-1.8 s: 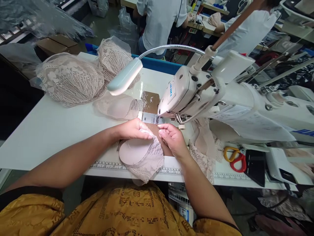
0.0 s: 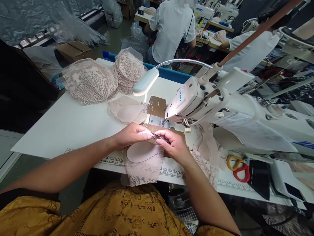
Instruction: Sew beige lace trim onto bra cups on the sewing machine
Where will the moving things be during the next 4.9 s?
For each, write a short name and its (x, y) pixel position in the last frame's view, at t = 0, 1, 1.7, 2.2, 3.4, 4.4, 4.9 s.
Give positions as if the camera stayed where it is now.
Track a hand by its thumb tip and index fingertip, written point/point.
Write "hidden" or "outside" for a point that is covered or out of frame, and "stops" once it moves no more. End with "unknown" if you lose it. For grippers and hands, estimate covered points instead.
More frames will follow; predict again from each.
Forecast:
beige lace bra cup: (144, 159) (163, 160) (166, 163) stops
beige lace bra cup: (128, 110) (124, 132) (128, 143) (131, 148) (132, 146) (137, 148) (136, 150)
black thread snips: (158, 137) (165, 156) (155, 131) (159, 131) (156, 131) (153, 131) (163, 132)
left hand: (154, 138)/(155, 140) (139, 120)/(140, 118) (147, 135)/(151, 129) (150, 133)/(149, 135) (142, 133)/(141, 132) (153, 134)/(152, 136) (150, 135)/(149, 136)
right hand: (156, 139)/(153, 135) (171, 157)/(168, 160) (149, 132)/(150, 137) (158, 132)/(154, 128) (149, 132)/(150, 133) (155, 134)/(152, 131) (163, 136)/(163, 131)

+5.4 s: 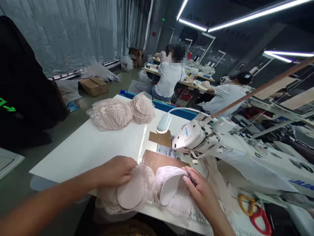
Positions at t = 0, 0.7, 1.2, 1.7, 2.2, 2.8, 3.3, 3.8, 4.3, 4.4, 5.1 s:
beige lace bra cup: (173, 190) (140, 104) (140, 100) stops
beige lace bra cup: (128, 190) (114, 114) (113, 110) (112, 107) stops
black thread snips: (191, 178) (168, 167) (151, 159) (229, 191) outside (185, 214) (145, 187) (145, 179) (215, 206) (210, 200) (210, 200)
beige lace bra cup: hidden hidden hidden (218, 185) (195, 180) (150, 170) (126, 162) (128, 157) (130, 165) (132, 164) (140, 210)
beige lace bra cup: hidden hidden hidden (224, 214) outside (126, 221) (129, 222) (117, 216) (104, 154) stops
left hand: (131, 174)/(129, 175) (118, 113)/(119, 103) unknown
right hand: (182, 174)/(180, 176) (145, 108)/(143, 104) (156, 160)/(149, 156) (230, 191)/(228, 191) outside outside/(162, 232) (151, 196)/(143, 184) (148, 186)/(141, 180) (186, 192)/(185, 180) (170, 201)/(170, 180) unknown

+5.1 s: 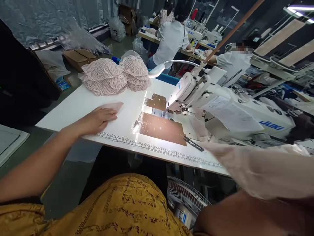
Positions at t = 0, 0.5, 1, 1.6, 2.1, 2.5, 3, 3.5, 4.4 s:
beige lace bra cup: (137, 141) (145, 168) (146, 163) (147, 169) (148, 155) (149, 152) (147, 153) (152, 144) (148, 149)
left hand: (108, 121)/(116, 119) (142, 177)/(152, 156) (137, 168)/(138, 178) (140, 160)/(152, 141) (149, 143)/(151, 144) (150, 131)/(141, 141) (149, 140)/(135, 150) (128, 130)/(145, 141) (147, 149)/(149, 142)

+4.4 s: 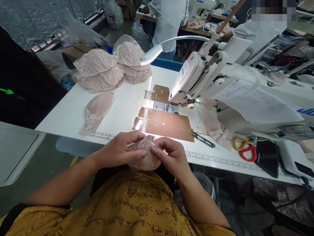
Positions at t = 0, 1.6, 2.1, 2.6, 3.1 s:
beige lace bra cup: (145, 154) (141, 107) (154, 105) (154, 108) (156, 104)
left hand: (146, 152)/(148, 142) (138, 94)/(136, 100) (168, 121)/(162, 124) (166, 115)/(167, 115) (166, 111)/(169, 111)
right hand: (151, 149)/(153, 151) (178, 121)/(176, 121) (173, 119)/(165, 119) (172, 119)/(165, 116) (172, 117)/(166, 113)

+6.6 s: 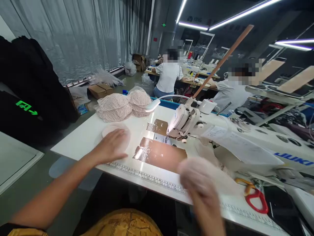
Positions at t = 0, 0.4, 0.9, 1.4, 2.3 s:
beige lace bra cup: (204, 177) (155, 167) (148, 185) (151, 174) (146, 180)
left hand: (128, 155)/(129, 138) (125, 154)/(129, 154) (144, 173)/(148, 148) (144, 176)/(147, 169) (153, 181)/(147, 176)
right hand: (186, 185)/(182, 187) (175, 174)/(176, 174) (154, 178)/(152, 171) (171, 163)/(169, 162) (154, 172)/(156, 176)

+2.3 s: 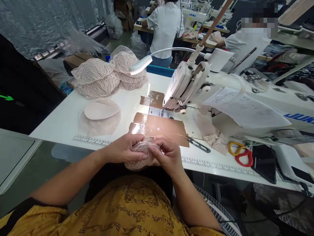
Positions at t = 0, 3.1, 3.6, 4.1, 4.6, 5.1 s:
beige lace bra cup: (142, 155) (190, 159) (161, 153) (123, 108) (148, 116) (146, 115)
left hand: (148, 156)/(141, 152) (183, 160)/(185, 135) (167, 144)/(164, 147) (124, 95)/(121, 99) (161, 130)/(158, 133) (162, 120)/(163, 119)
right hand: (149, 147)/(151, 151) (190, 156)/(185, 154) (167, 142)/(168, 145) (175, 132)/(174, 133) (167, 127)/(160, 127) (168, 125)/(161, 121)

